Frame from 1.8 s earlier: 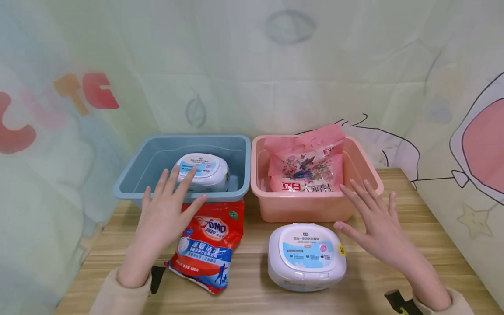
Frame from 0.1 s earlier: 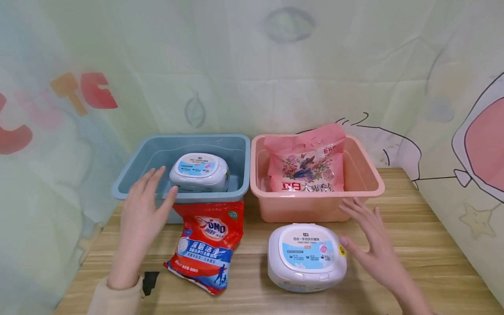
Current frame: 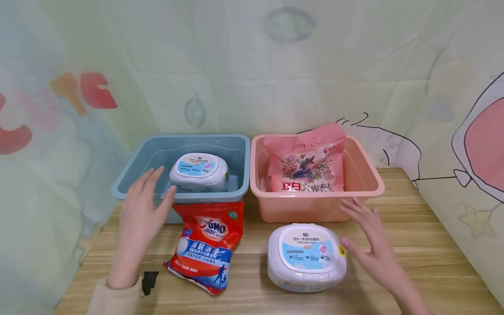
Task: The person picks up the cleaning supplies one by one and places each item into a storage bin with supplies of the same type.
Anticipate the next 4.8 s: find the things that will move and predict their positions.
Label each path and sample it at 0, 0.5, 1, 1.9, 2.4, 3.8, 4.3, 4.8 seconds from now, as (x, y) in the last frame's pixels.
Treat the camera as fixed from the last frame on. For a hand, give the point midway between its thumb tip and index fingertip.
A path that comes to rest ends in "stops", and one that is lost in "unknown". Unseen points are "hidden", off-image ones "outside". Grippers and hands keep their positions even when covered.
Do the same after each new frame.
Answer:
left hand: (160, 178) (151, 175) (136, 177) (112, 190) (109, 191) (115, 190) stops
right hand: (329, 221) (329, 227) (326, 230) (332, 238) (330, 241) (324, 251) stops

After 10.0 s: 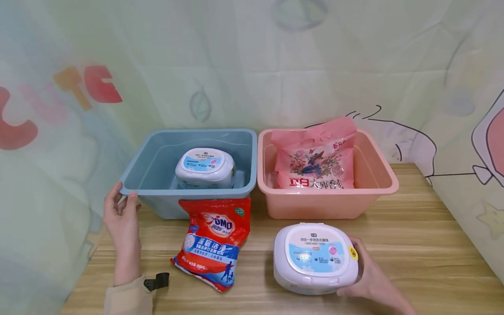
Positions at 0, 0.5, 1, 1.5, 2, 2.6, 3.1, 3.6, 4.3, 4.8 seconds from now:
white laundry pod box with yellow sticker: (315, 258) (315, 258) (315, 259) (316, 252) (317, 247) (317, 243) (316, 238) (310, 236) (301, 228) (291, 220)
right hand: (326, 257) (326, 259) (328, 259) (330, 255) (329, 249) (332, 246) (332, 243) (328, 242) (320, 238) (311, 228)

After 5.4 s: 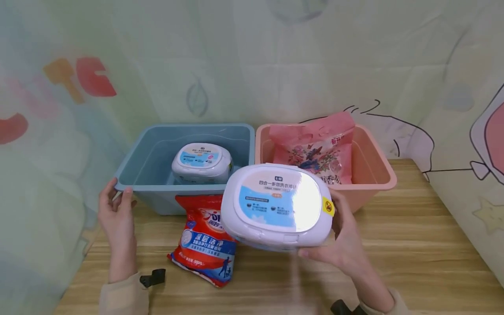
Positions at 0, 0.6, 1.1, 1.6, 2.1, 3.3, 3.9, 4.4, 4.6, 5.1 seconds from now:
white laundry pod box with yellow sticker: (276, 207) (266, 198) (261, 190) (259, 176) (255, 165) (243, 137) (222, 128) (214, 128) (211, 129) (207, 133)
right hand: (297, 214) (285, 203) (281, 193) (279, 181) (275, 169) (262, 141) (243, 131) (233, 128) (230, 128) (223, 132)

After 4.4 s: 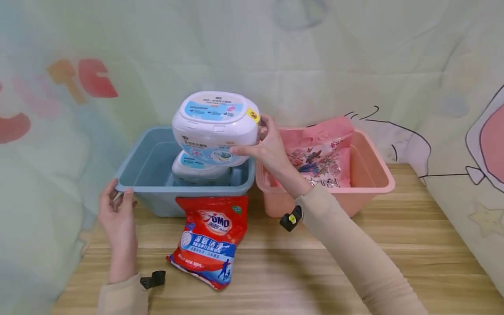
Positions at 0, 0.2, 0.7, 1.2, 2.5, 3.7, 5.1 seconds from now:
white laundry pod box with yellow sticker: (216, 129) (213, 131) (208, 134) (203, 137) (190, 139) stops
right hand: (235, 130) (232, 130) (224, 134) (216, 137) (201, 136) (201, 141) (199, 144)

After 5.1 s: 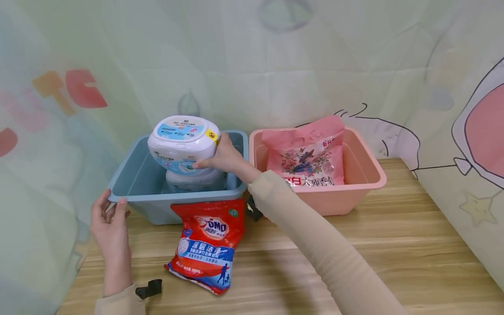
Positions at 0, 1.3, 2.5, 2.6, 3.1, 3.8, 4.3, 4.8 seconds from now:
left hand: (110, 193) (113, 194) (120, 202) (121, 202) (123, 205) (144, 203) (164, 207) (176, 210)
right hand: (192, 149) (202, 147) (209, 174) (208, 178) (217, 191) (241, 206) (261, 212) (285, 212)

